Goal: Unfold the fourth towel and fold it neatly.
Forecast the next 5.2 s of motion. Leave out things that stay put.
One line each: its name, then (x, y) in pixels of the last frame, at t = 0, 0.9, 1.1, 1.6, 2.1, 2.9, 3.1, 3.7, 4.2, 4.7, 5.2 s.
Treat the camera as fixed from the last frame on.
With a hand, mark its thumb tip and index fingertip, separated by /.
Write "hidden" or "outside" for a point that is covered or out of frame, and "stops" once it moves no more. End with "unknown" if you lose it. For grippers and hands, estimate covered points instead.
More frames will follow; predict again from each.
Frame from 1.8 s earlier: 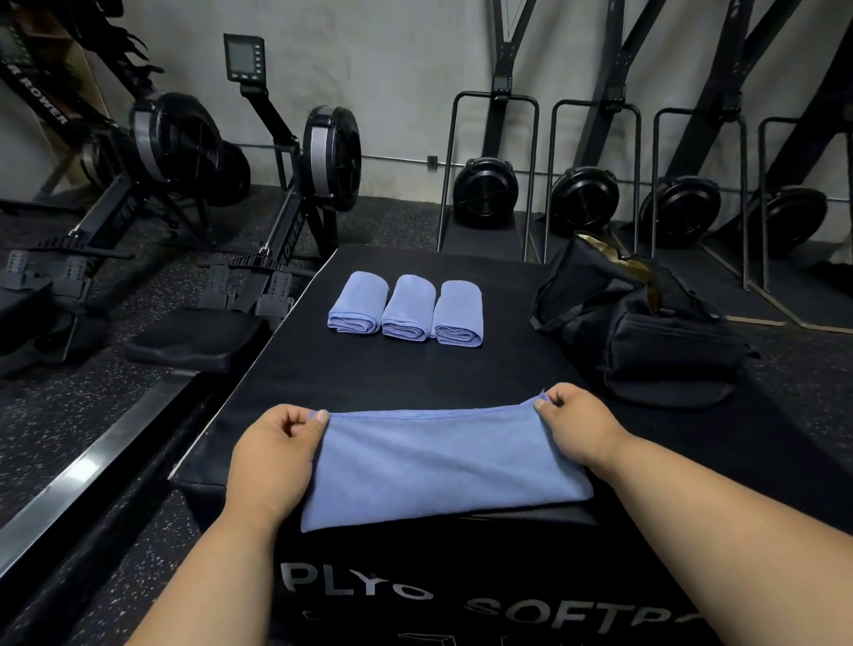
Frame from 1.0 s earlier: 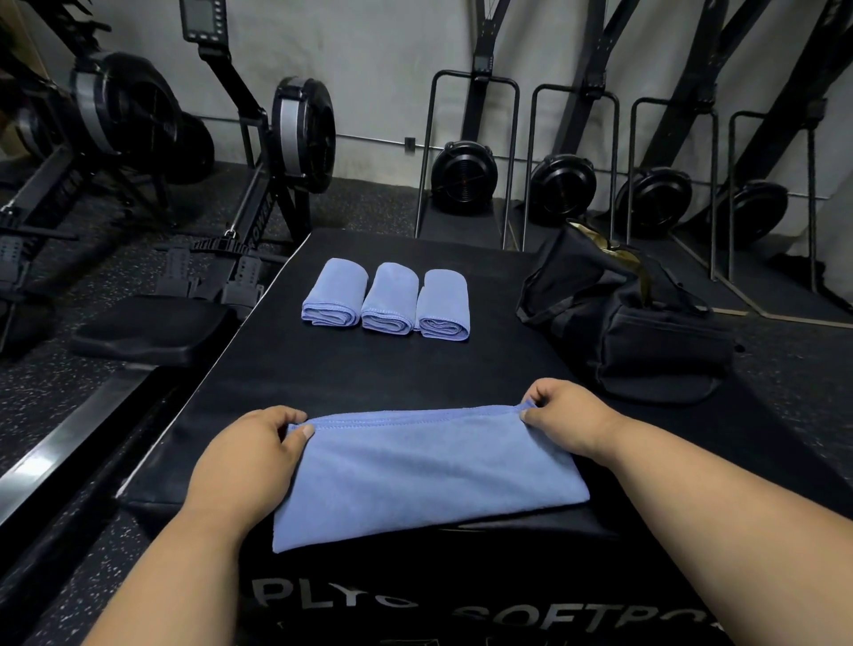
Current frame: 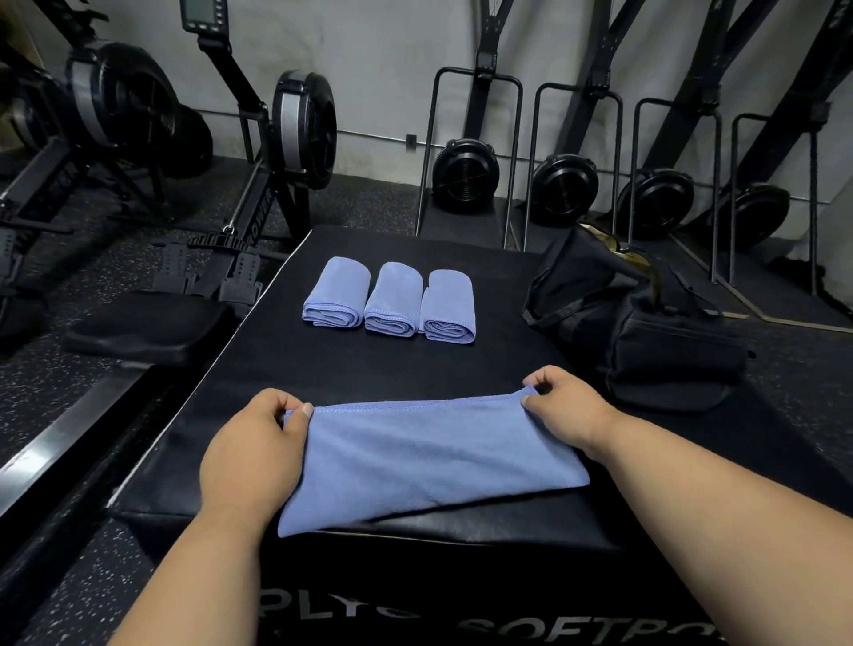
light blue microfiber towel: (426, 454) (502, 505) (520, 548) (463, 438) (441, 432) (439, 439) (439, 439) (427, 437) stops
left hand: (300, 402)/(298, 417) (294, 427)/(292, 399) (302, 484)/(291, 434) (332, 377)/(287, 351) (333, 458)/(305, 423) (375, 474)/(346, 426) (335, 463)/(303, 421) (301, 428)/(299, 382) (369, 435)/(324, 384) (266, 494)/(305, 433) (308, 493)/(322, 489)
right hand: (527, 398)/(525, 392) (686, 414)/(684, 392) (723, 455)/(726, 413) (595, 363)/(596, 340) (539, 447)/(546, 387) (472, 500)/(466, 436) (504, 469)/(503, 422) (522, 382)/(503, 362) (452, 438)/(447, 391) (468, 488)/(447, 426) (424, 502)/(431, 431)

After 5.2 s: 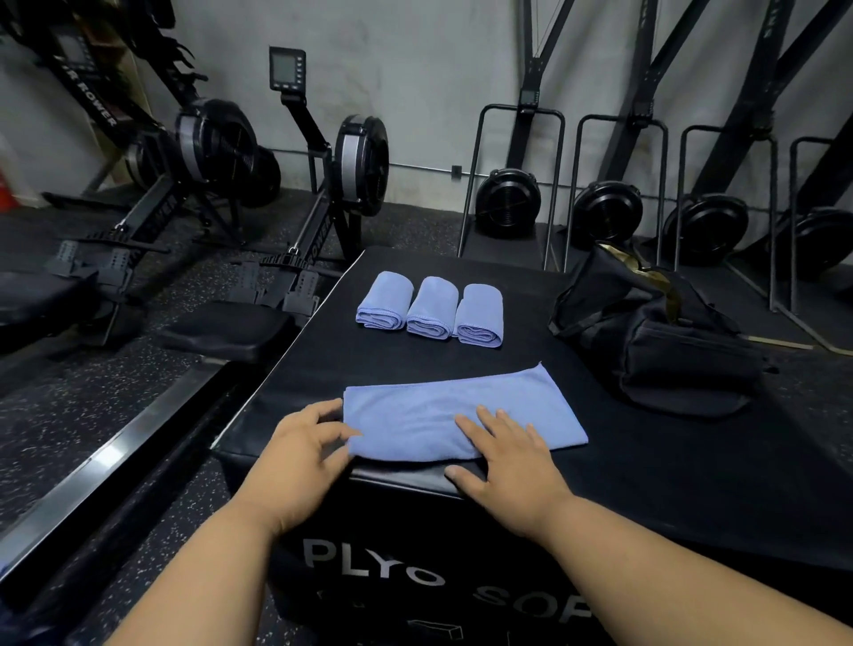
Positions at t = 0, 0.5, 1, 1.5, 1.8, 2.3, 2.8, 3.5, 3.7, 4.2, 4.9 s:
light blue microfiber towel: (453, 414) (406, 392) (503, 424) (509, 439) (518, 449) (518, 449) (519, 463) (520, 443) (514, 442) (511, 438) (514, 435)
left hand: (358, 447)/(370, 443) (347, 280)/(350, 293) (437, 396)/(406, 381) (475, 502)/(434, 465) (469, 510)/(463, 475) (471, 499)/(459, 462) (476, 606)/(505, 533) (488, 498)/(486, 510) (475, 478)/(468, 496) (477, 450)/(463, 477) (474, 448)/(464, 465)
right hand: (449, 465)/(459, 412) (485, 414)/(504, 438) (530, 448)/(520, 451) (551, 508)/(550, 434) (556, 520)/(534, 491) (558, 514)/(540, 486) (582, 584)/(540, 521) (569, 499)/(606, 527) (567, 486)/(608, 518) (564, 471)/(603, 498) (562, 462)/(590, 490)

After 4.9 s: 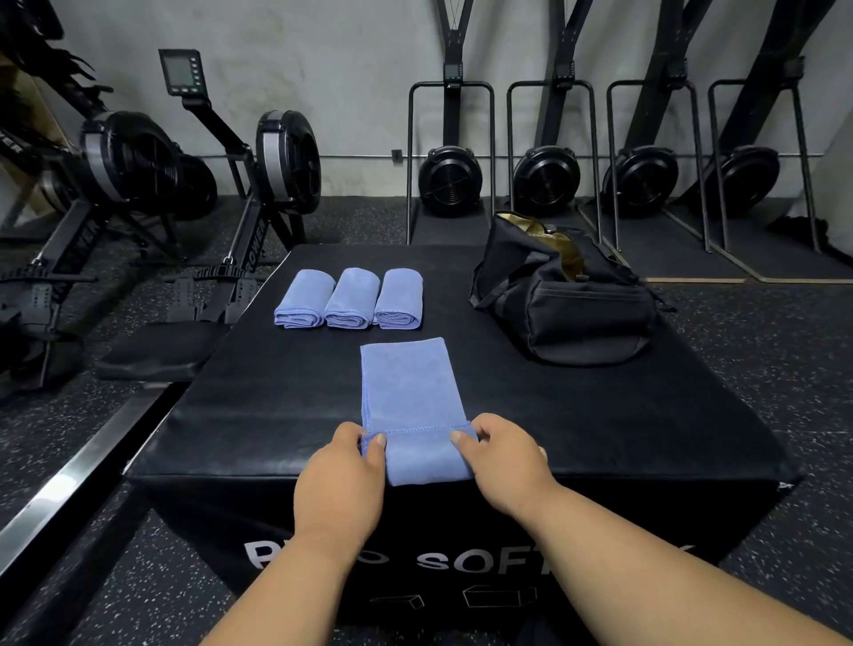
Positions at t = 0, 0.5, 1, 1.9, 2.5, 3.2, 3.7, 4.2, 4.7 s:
light blue microfiber towel: (414, 412) (412, 386) (411, 377) (411, 379) (411, 399) (413, 424) (411, 424) (403, 414) (411, 412)
left hand: (372, 430)/(366, 448) (378, 350)/(364, 368) (381, 340)/(363, 353) (387, 414)/(372, 375) (401, 449)/(373, 381) (391, 482)/(373, 407) (395, 481)/(388, 434) (374, 441)/(371, 408) (359, 414)/(346, 380)
right hand: (460, 429)/(485, 450) (440, 354)/(457, 367) (434, 338)/(452, 348) (434, 353)/(456, 325) (442, 433)/(448, 371) (458, 466)/(444, 394) (442, 471)/(432, 404) (443, 428)/(425, 374) (462, 416)/(446, 377)

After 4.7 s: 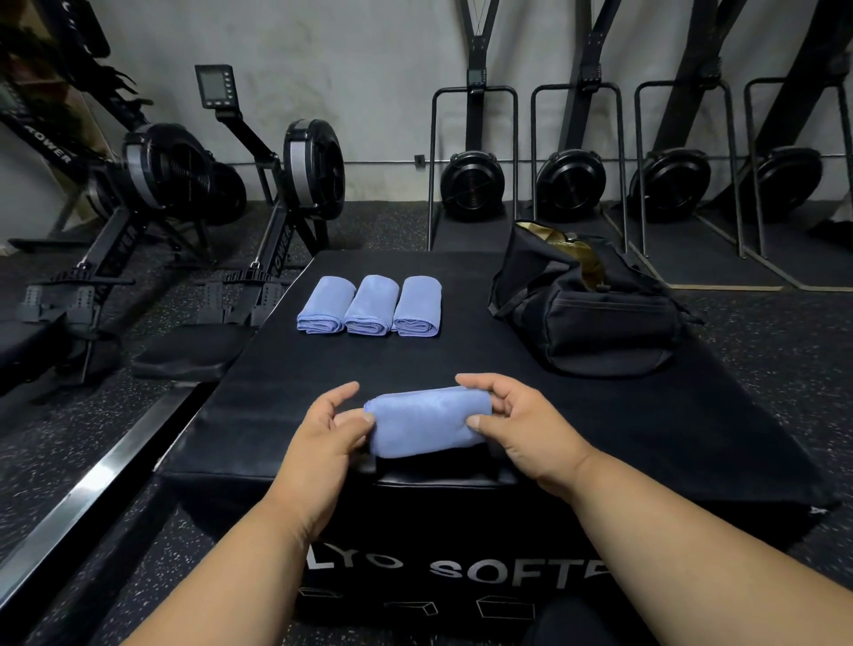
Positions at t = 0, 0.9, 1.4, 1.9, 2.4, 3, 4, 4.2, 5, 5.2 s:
light blue microfiber towel: (426, 421) (446, 459) (427, 474) (435, 474) (432, 471) (433, 471) (390, 499) (399, 497) (412, 499) (416, 510)
left hand: (376, 422)/(364, 387) (379, 447)/(358, 440) (360, 441)/(372, 447) (375, 443)/(350, 435) (369, 453)/(342, 457) (377, 428)/(397, 444) (333, 423)/(358, 425) (332, 421)/(352, 431) (348, 424)/(364, 425) (376, 443)/(382, 448)
right hand: (477, 426)/(461, 387) (473, 375)/(463, 335) (468, 382)/(456, 339) (477, 385)/(468, 345) (470, 389)/(462, 349) (465, 386)/(459, 346) (428, 426)/(419, 368) (439, 424)/(436, 373) (440, 417)/(446, 371) (427, 441)/(428, 384)

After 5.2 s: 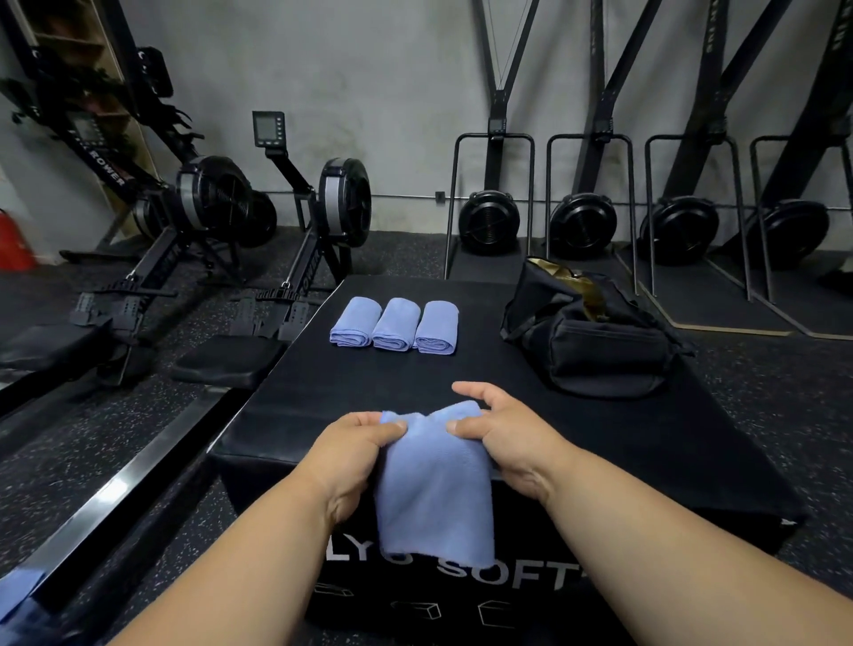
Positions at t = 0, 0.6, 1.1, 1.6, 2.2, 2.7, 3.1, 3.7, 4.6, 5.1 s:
light blue microfiber towel: (435, 485) (424, 317) (422, 420) (415, 403) (419, 405) (422, 433) (423, 448) stops
left hand: (404, 429)/(410, 432) (398, 372)/(391, 344) (400, 423)/(373, 452) (379, 410)/(375, 397) (380, 407)/(381, 382) (397, 478)/(395, 467) (404, 485)/(391, 467) (405, 486)/(404, 485) (402, 474)/(383, 492) (431, 490)/(420, 473)
right hand: (446, 429)/(448, 385) (462, 363)/(467, 317) (458, 424)/(458, 402) (448, 385)/(437, 369) (461, 391)/(449, 375) (477, 465)/(456, 439) (480, 496)/(458, 463) (462, 485)/(466, 484) (478, 463)/(493, 489) (471, 464)/(476, 490)

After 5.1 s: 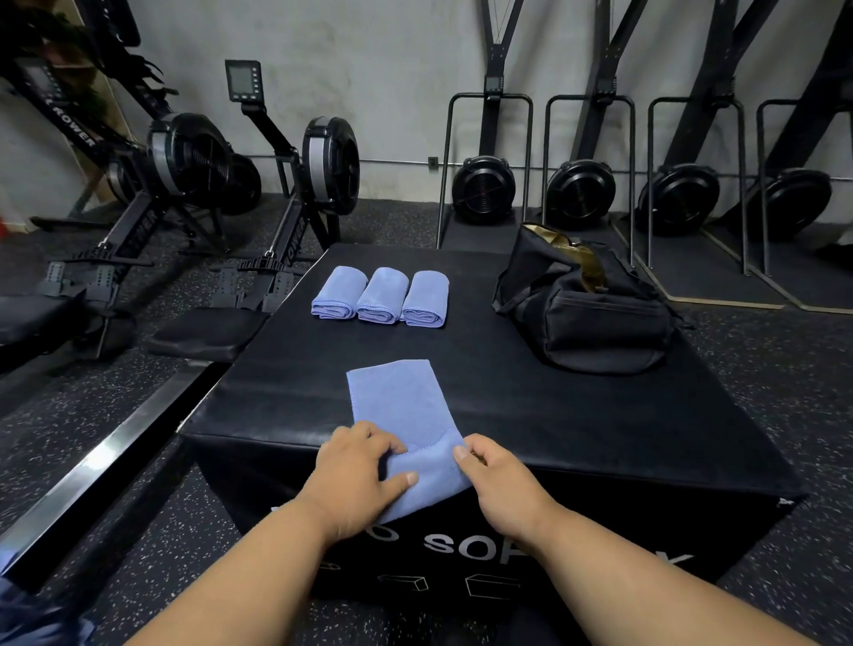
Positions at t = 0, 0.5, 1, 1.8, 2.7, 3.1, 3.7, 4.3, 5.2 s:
left hand: (415, 473)/(404, 454) (403, 461)/(376, 475) (394, 473)/(391, 490) (373, 463)/(364, 468) (349, 505)/(374, 443) (367, 461)/(366, 457) (363, 432)/(363, 431) (366, 428)/(359, 454) (373, 468)/(385, 431)
right hand: (458, 445)/(463, 472) (467, 441)/(463, 459) (472, 436)/(470, 459) (470, 468)/(452, 462) (461, 471)/(444, 453) (448, 441)/(447, 454) (439, 435)/(454, 447) (434, 432)/(450, 444) (428, 441)/(427, 415)

